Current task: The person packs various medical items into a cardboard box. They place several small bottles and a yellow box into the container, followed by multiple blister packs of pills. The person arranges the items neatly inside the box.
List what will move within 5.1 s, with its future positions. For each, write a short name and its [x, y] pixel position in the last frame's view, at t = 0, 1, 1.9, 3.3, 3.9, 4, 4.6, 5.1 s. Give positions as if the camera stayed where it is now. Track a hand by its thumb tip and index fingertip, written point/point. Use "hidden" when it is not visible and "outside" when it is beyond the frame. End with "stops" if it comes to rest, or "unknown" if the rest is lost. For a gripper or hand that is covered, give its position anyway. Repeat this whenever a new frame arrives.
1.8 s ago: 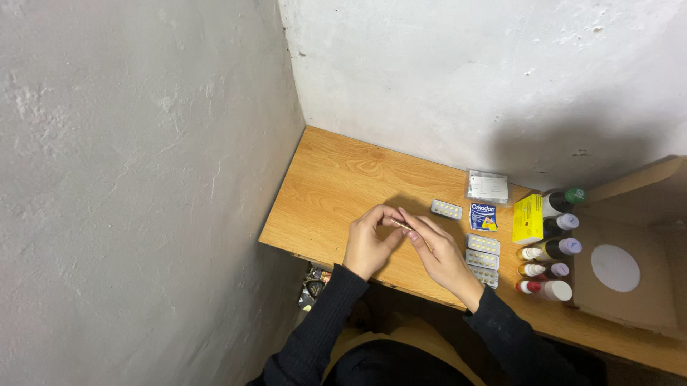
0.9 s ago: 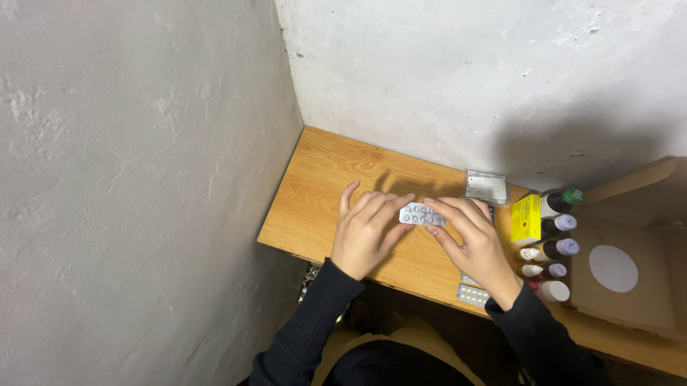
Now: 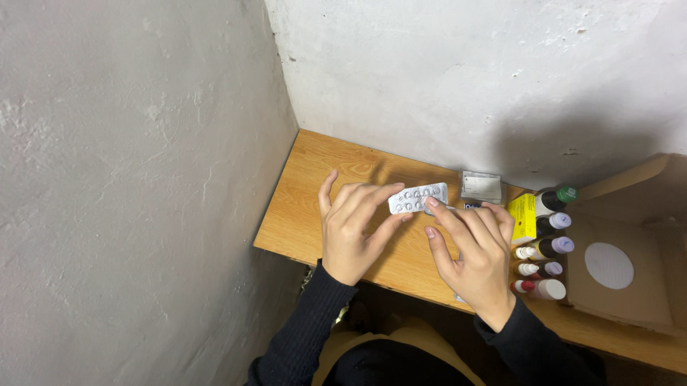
silver blister pack of yellow pills: [419, 198] [416, 235] [468, 236] [482, 246] stops
left hand: [411, 215]/[400, 186] [413, 238]/[408, 232] [436, 256]/[433, 232] [442, 254]/[443, 216] [561, 306]/[556, 264] [583, 299]/[577, 262] [595, 240]/[594, 209] [587, 237]/[584, 205]
right hand: [430, 228]/[430, 202] [434, 243]/[434, 234] [468, 246]/[475, 228] [520, 235]/[525, 219] [629, 303]/[635, 287] [634, 297]/[640, 281] [613, 226]/[613, 206] [586, 211]/[579, 193]

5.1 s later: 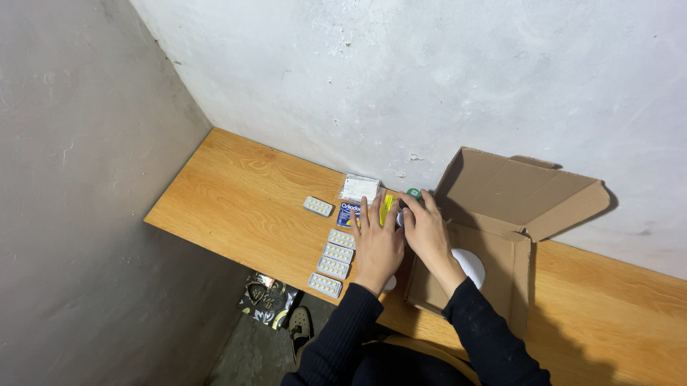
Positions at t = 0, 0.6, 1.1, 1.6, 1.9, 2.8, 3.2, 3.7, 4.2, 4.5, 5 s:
dark bottle with green cap: [411, 197] [410, 199] [415, 189] [430, 232] [429, 259] [443, 251] [433, 243] [433, 242] [428, 238] stops
left hand: [400, 231]/[395, 201] [399, 232]/[391, 200] [407, 227]/[390, 190] [432, 268]/[413, 220] [436, 285]/[415, 234] [447, 313]/[434, 269] [436, 308]/[430, 264] [437, 308]/[432, 267] [420, 285]/[413, 247] [404, 275]/[399, 239] [379, 248]/[376, 212]
right hand: [406, 209]/[402, 192] [402, 211]/[399, 194] [408, 201]/[404, 181] [435, 237]/[421, 218] [441, 267]/[453, 236] [440, 270]/[462, 247] [427, 259]/[448, 239] [434, 274]/[453, 240] [423, 238]/[418, 214] [411, 232]/[397, 216] [403, 216]/[395, 200]

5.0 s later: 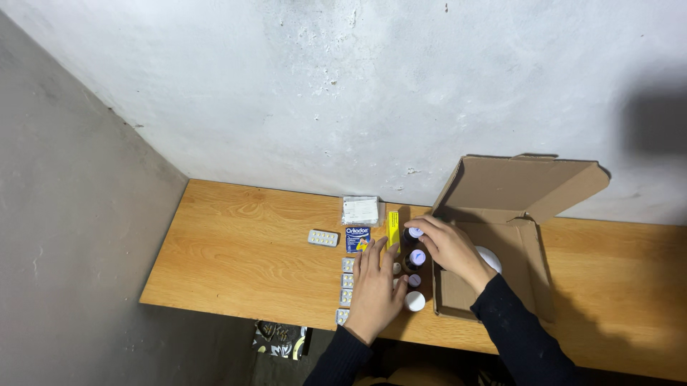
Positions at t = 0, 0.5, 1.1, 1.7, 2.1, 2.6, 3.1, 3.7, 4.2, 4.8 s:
dark bottle with green cap: [443, 250] [443, 250] [443, 250] [443, 250] [443, 250] [447, 245] [448, 246] [448, 245] [450, 245] [459, 249]
dark bottle with blue-purple label: [413, 235] [412, 232] [473, 239] [504, 281] [472, 249] [465, 248] [465, 249] [467, 249] [464, 248] [469, 250]
left hand: [405, 279]/[394, 243] [412, 260]/[394, 216] [487, 272]/[455, 220] [519, 310]/[489, 270] [476, 292]/[460, 267] [473, 298]/[456, 266] [474, 299]/[457, 266] [477, 300]/[458, 268] [479, 302]/[460, 270] [437, 282]/[425, 247]
right hand: [419, 238]/[408, 224] [423, 240]/[412, 212] [490, 258]/[486, 223] [509, 296]/[505, 270] [475, 259]/[477, 234] [465, 258]/[470, 234] [464, 262]/[472, 238] [463, 264]/[476, 235] [462, 263]/[472, 238] [436, 275]/[431, 246]

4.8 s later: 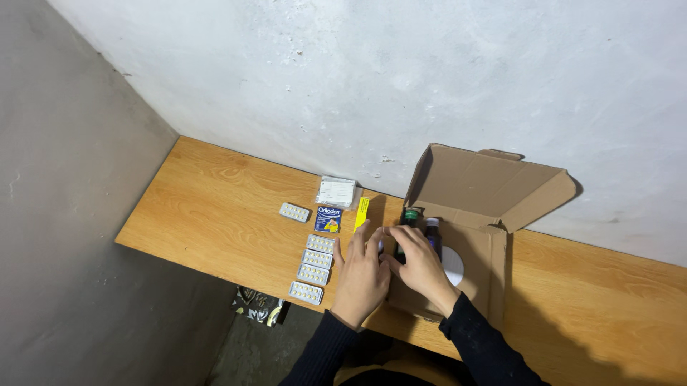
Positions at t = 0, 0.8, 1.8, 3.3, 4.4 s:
dark bottle with yellow label: [380, 249] [401, 239] [454, 259] [451, 244] [452, 247]
left hand: [384, 263]/[379, 228] [410, 272]/[385, 222] [427, 309]/[423, 264] [428, 303]/[424, 270] [330, 288]/[320, 256]
right hand: [387, 257]/[388, 229] [405, 233]/[414, 199] [454, 268]/[469, 250] [452, 249]/[468, 238] [369, 275]/[361, 258]

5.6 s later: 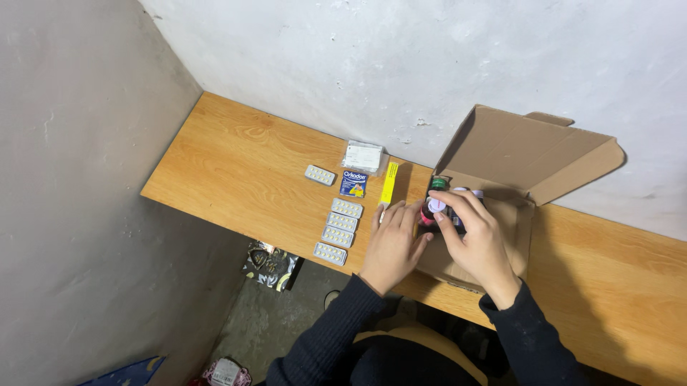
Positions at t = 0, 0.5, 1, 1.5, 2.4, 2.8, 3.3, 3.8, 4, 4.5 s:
small dark bottle with pink label: [432, 211] [457, 231] [524, 236] [499, 214] stops
pink jar with white lid: [394, 248] [394, 248] [394, 248] [394, 248] [394, 248] [394, 248] [396, 249] [417, 236] [434, 234] [523, 224]
left hand: [430, 236]/[420, 201] [459, 252]/[449, 218] [469, 282]/[472, 251] [475, 288]/[475, 257] [468, 264]/[475, 229] [387, 252]/[395, 216] [369, 264]/[369, 230] [412, 257]/[408, 226] [427, 257]/[426, 224] [469, 275]/[478, 241]
right hand: [437, 212]/[434, 193] [463, 241]/[472, 216] [519, 246]/[535, 234] [496, 220]/[508, 208] [505, 201]/[516, 182] [416, 251]/[416, 225] [398, 265]/[398, 235] [420, 245]/[426, 220] [436, 236]/[453, 215] [517, 232]/[538, 209]

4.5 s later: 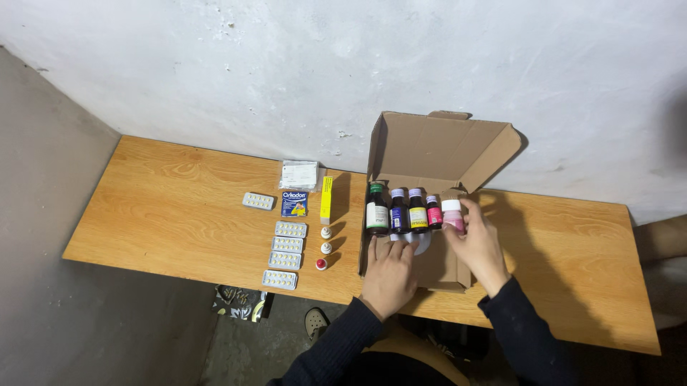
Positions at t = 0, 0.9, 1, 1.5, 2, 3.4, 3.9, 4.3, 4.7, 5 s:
yellow medicine box: [326, 199] [326, 199] [326, 199] [326, 199] [326, 199] [335, 213] [406, 215] [461, 232] [455, 258] [451, 263]
left hand: [410, 278]/[412, 243] [413, 269]/[411, 240] [414, 269]/[412, 240] [414, 269]/[412, 244] [368, 249]/[362, 215] [322, 253]/[307, 219] [388, 256]/[380, 220] [448, 271]/[439, 235] [452, 291]/[437, 260] [449, 293]/[432, 265]
right hand: [447, 226]/[463, 200] [454, 214]/[456, 209] [457, 220]/[457, 207] [461, 223]/[459, 204] [393, 212]/[393, 194] [344, 235]/[356, 215] [412, 246]/[428, 225] [477, 260]/[484, 242] [476, 282]/[478, 263] [472, 285]/[471, 267]

